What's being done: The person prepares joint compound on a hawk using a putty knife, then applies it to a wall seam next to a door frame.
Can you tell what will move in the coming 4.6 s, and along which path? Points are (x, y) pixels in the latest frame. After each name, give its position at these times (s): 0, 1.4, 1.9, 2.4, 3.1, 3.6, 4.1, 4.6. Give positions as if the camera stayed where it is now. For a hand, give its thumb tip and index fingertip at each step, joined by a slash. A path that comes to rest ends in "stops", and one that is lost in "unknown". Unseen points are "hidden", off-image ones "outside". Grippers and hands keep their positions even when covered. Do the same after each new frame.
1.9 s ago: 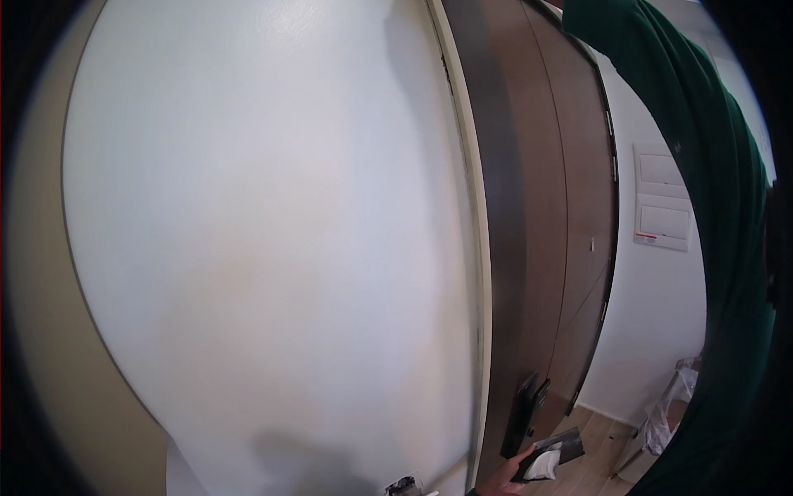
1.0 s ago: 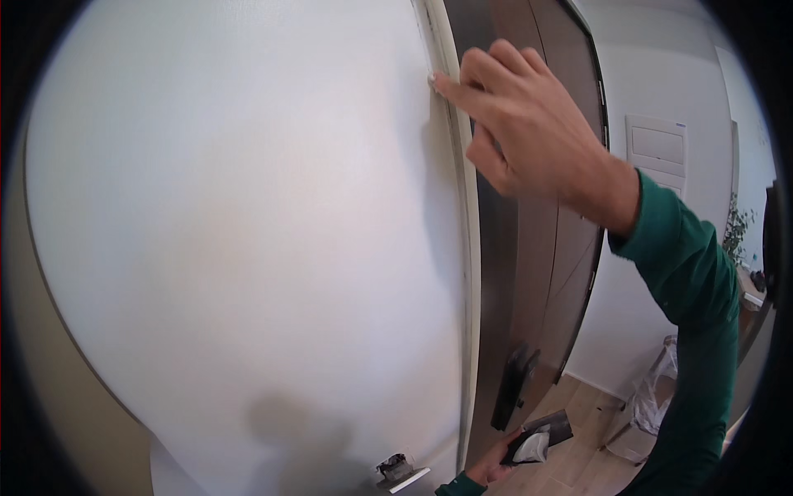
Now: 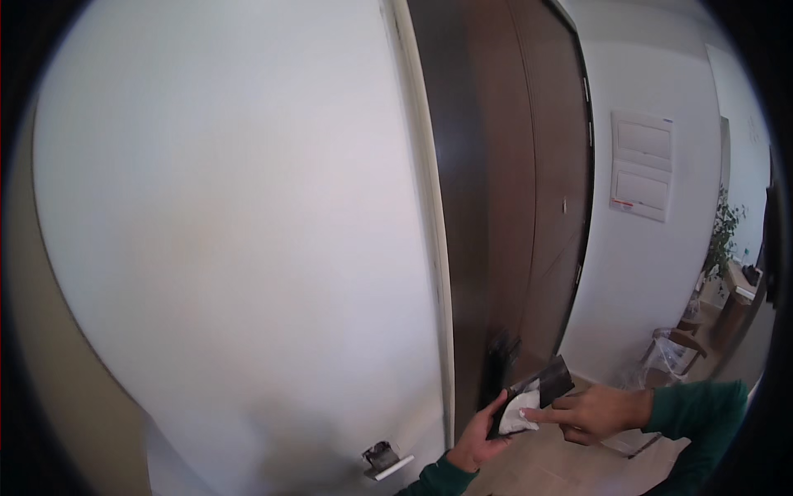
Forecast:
dark metal hawk and putty knife with white compound: (528, 401) (514, 424) (532, 426) (522, 405) (584, 397) (568, 397) (604, 402) (651, 393)
left hand: (503, 404)/(516, 398) (511, 410)/(531, 414) (512, 416)/(527, 419) (501, 393)/(520, 393) (566, 373)/(586, 377) (555, 382)/(567, 382) (601, 382)/(607, 390) (647, 376)/(654, 380)
right hand: (569, 433)/(530, 414) (416, 31)/(410, 12) (464, 250)/(442, 177) (597, 374)/(569, 348) (624, 400)/(599, 381) (632, 402)/(616, 379) (638, 426)/(635, 394) (676, 403)/(680, 368)

